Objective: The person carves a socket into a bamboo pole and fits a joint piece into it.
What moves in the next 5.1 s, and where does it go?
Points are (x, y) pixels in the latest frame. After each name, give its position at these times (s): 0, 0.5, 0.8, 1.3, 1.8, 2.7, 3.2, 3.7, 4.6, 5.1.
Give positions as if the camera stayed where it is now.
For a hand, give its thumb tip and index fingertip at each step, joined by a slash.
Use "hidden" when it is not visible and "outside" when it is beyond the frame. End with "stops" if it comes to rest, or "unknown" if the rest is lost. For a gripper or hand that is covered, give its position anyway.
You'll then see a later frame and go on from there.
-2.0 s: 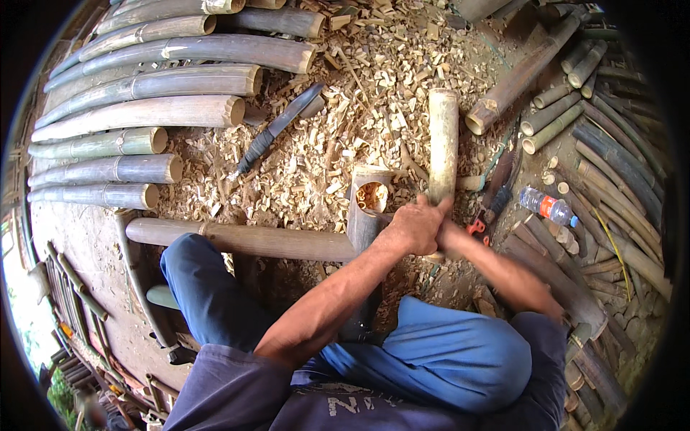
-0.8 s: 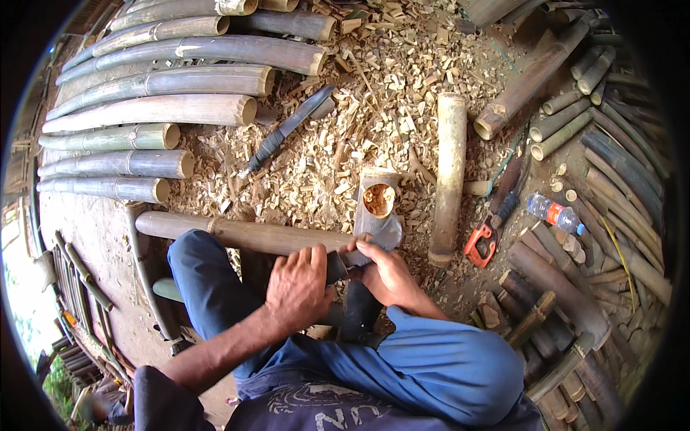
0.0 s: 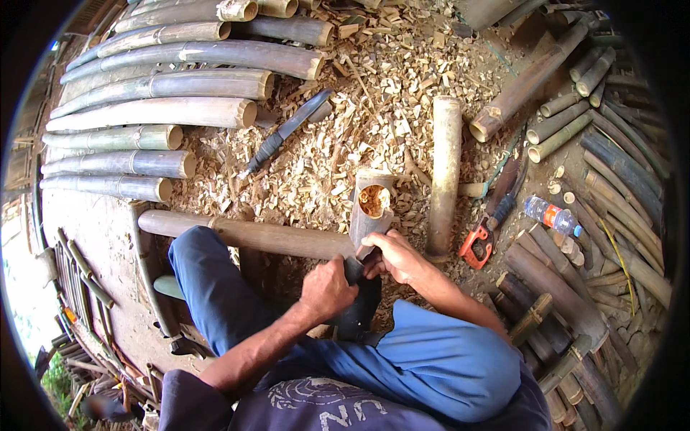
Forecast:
curved carving knife with black-wrapped handle: (359, 263) (330, 221) (365, 267) (476, 189) (475, 206) stops
long metal chisel: hidden hidden hidden hidden (412, 340) (432, 323) (432, 245) (429, 219) (417, 244) (415, 236)
short pale bamboo mallet: (444, 178) (444, 178) (444, 178) (444, 178) (444, 178) (444, 178) (444, 178) (445, 181) (469, 266) (482, 278)
left hand: (348, 285)/(336, 268) (291, 242)/(298, 225) (368, 293)/(350, 266) (363, 308)/(366, 281) (356, 303)/(361, 283) (399, 305)/(409, 278) (378, 224)/(376, 212) (386, 124)/(417, 135) (437, 258)/(432, 244) (432, 244)/(427, 234)
right hand: (363, 237)/(356, 248) (346, 208)/(332, 217) (354, 251)/(358, 257) (465, 194)/(479, 185) (448, 284)/(452, 287) (433, 312)/(437, 310) (454, 230)/(440, 226) (439, 218)/(467, 198) (457, 291)/(470, 268) (460, 310)/(481, 280)

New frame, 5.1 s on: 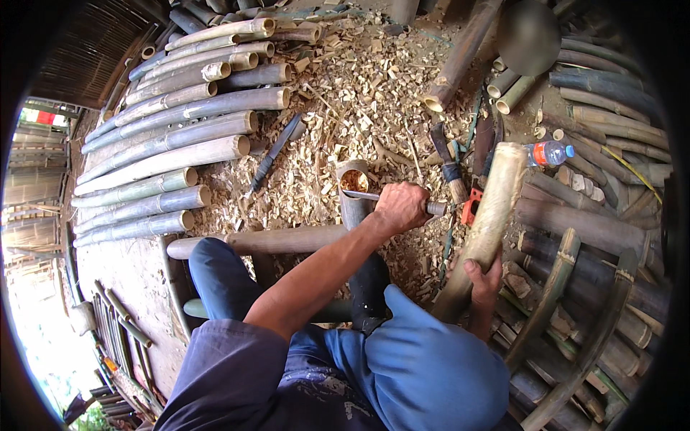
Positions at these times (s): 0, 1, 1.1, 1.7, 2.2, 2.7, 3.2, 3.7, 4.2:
long metal chisel: (397, 203) (386, 195) (391, 162) (386, 146) (383, 152) (399, 219) (395, 203) (402, 197) (385, 207)
short pale bamboo mallet: (485, 228) (447, 206) (465, 209) (494, 189) (449, 155) (475, 213) (485, 211) (502, 219) (434, 197)
left hand: (425, 213)/(418, 206) (413, 202)/(406, 193) (423, 170)/(410, 171) (421, 154)/(406, 160) (413, 168)/(407, 167) (418, 232)/(418, 216) (420, 211)/(417, 204) (426, 206)/(422, 200) (403, 211)/(407, 198)
right hand: (468, 263)/(484, 232) (427, 259)/(462, 224) (440, 263)/(471, 233) (474, 205)/(509, 182) (439, 199)/(477, 141) (458, 257)/(497, 214) (464, 254)/(503, 217) (465, 258)/(510, 230) (419, 262)/(460, 207)

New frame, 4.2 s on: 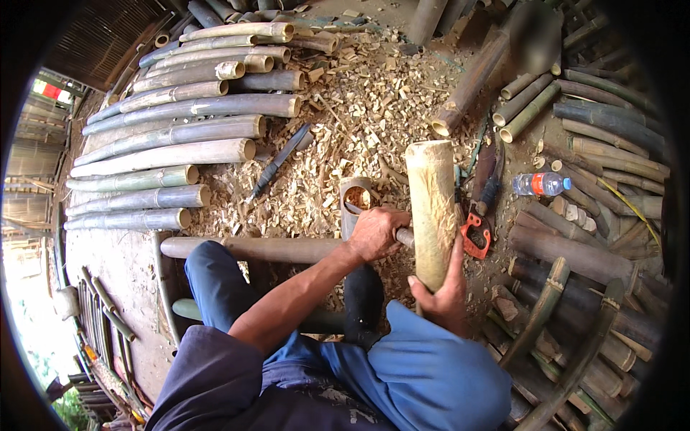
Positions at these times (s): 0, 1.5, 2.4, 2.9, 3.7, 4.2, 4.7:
long metal chisel: (386, 226) hidden (331, 205) (325, 200) (327, 204) (325, 202) hidden
short pale bamboo mallet: (434, 221) (334, 173) (327, 160) (335, 160) (335, 163) (310, 157) (327, 177)
left hand: (402, 231)/(406, 218) (329, 163)/(332, 155) (344, 184)/(355, 189) (331, 178)/(343, 188) (344, 190)/(351, 195) (331, 187)/(339, 185) (347, 184)/(346, 172)
right hand: (414, 281)/(457, 232) (381, 198)/(307, 154) (380, 199)/(328, 131) (389, 206)/(343, 136) (393, 208)/(346, 140) (379, 207)/(317, 135) (365, 199)/(300, 147)

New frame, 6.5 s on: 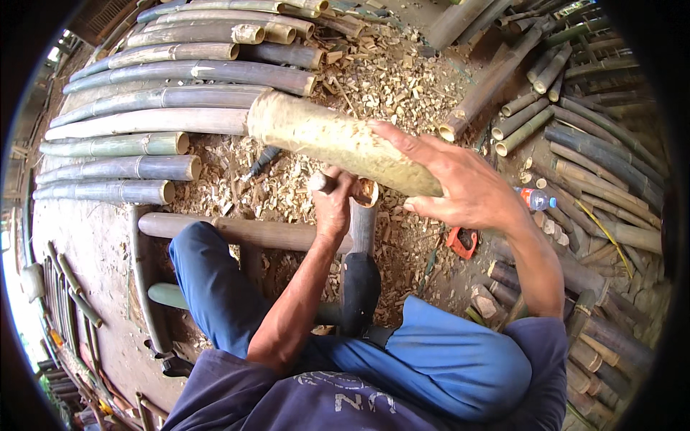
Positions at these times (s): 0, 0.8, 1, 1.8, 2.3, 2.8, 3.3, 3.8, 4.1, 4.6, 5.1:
long metal chisel: (335, 186) (356, 189) (352, 180) (331, 135) (433, 183) (425, 154) stops
short pale bamboo mallet: (364, 151) (367, 158) (366, 168) (434, 226) (407, 252) stops
long brown bamboo pole: (489, 83) (489, 83) (489, 83) (489, 83) (489, 83) (489, 83) (525, 67) (622, 102) (613, 104) (604, 114) (639, 138)
left hand: (353, 173)/(356, 172) (350, 164)/(352, 160) (362, 168)/(358, 158) (349, 122)/(352, 115) (416, 246)/(450, 210) (280, 197)/(275, 195) (270, 193)/(267, 191) (423, 169)/(432, 188) (421, 212)/(399, 194) (402, 260)/(382, 229) (396, 231)/(384, 183)
right hand: (419, 203)/(381, 128) (398, 185)/(331, 130) (399, 197)/(345, 135) (417, 261)/(440, 232) (425, 213)/(423, 196) (401, 186)/(409, 168) (440, 119)/(459, 131) (481, 168)/(451, 154) (476, 143)/(449, 139) (472, 124)/(469, 126) (521, 119)/(535, 112)

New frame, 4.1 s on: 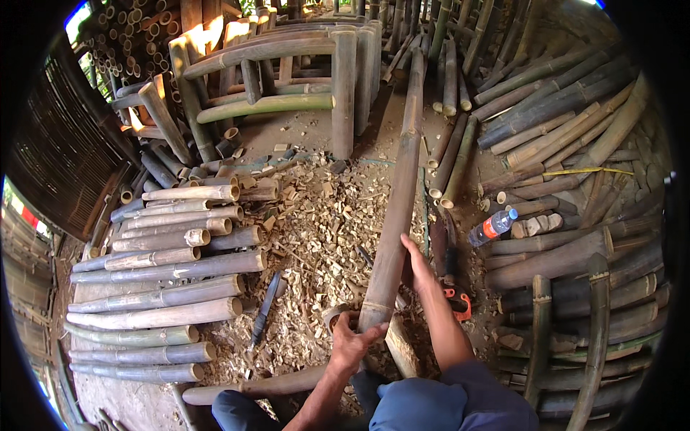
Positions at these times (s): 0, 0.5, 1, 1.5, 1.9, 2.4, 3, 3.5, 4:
long brown bamboo pole: (403, 178) (407, 195) (437, 169) (454, 167) (430, 160) (440, 192) (548, 290) stops
left hand: (384, 324)/(365, 315) (395, 362)/(368, 346) (383, 341)/(351, 312) (483, 280)/(407, 158) (445, 288)/(381, 218) (434, 321)/(369, 236) (465, 350)/(448, 280) (452, 332)/(424, 257) (439, 356)/(403, 303)
right hand: (406, 232)/(389, 240) (396, 216)/(401, 213) (408, 203)/(427, 174) (365, 288)/(411, 222) (338, 316)/(385, 243) (572, 208)/(532, 140) (545, 272)/(538, 225) (525, 273)/(524, 232) (521, 272)/(518, 222)

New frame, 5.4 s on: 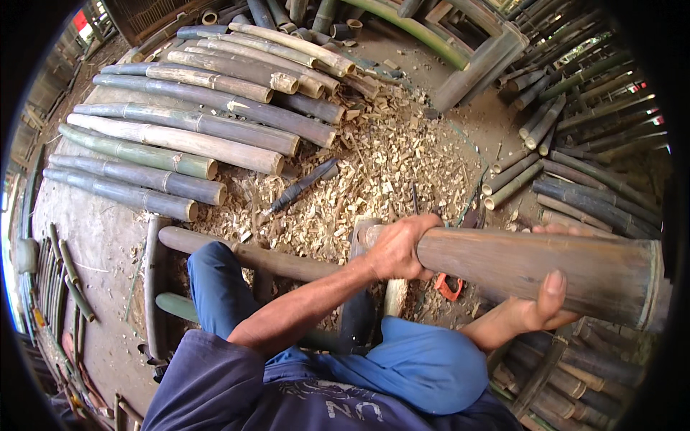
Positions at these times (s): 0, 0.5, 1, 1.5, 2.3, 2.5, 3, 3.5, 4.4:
curved carving knife with black-wrapped handle: (442, 234) (442, 234) (442, 234) (442, 234) (435, 243) (401, 253) (387, 238) (383, 245) (375, 257)
long brown bamboo pole: (561, 275) (546, 230) (470, 190) (485, 151) (466, 143) stops
left hand: (431, 271)/(440, 231) (350, 308)/(355, 255) (332, 340)/(323, 299) (428, 227)/(415, 204) (430, 298)/(450, 271) (414, 291)/(447, 267) (414, 253)/(434, 228) (404, 225)/(407, 184) (407, 278)/(427, 225)
right hand: (560, 277)/(602, 236) (597, 224)/(581, 175) (487, 181)/(476, 177) (504, 192)/(501, 182) (435, 249)/(429, 243) (404, 271)/(408, 259) (410, 247)/(418, 241) (409, 218)/(409, 212) (404, 276)/(399, 261)

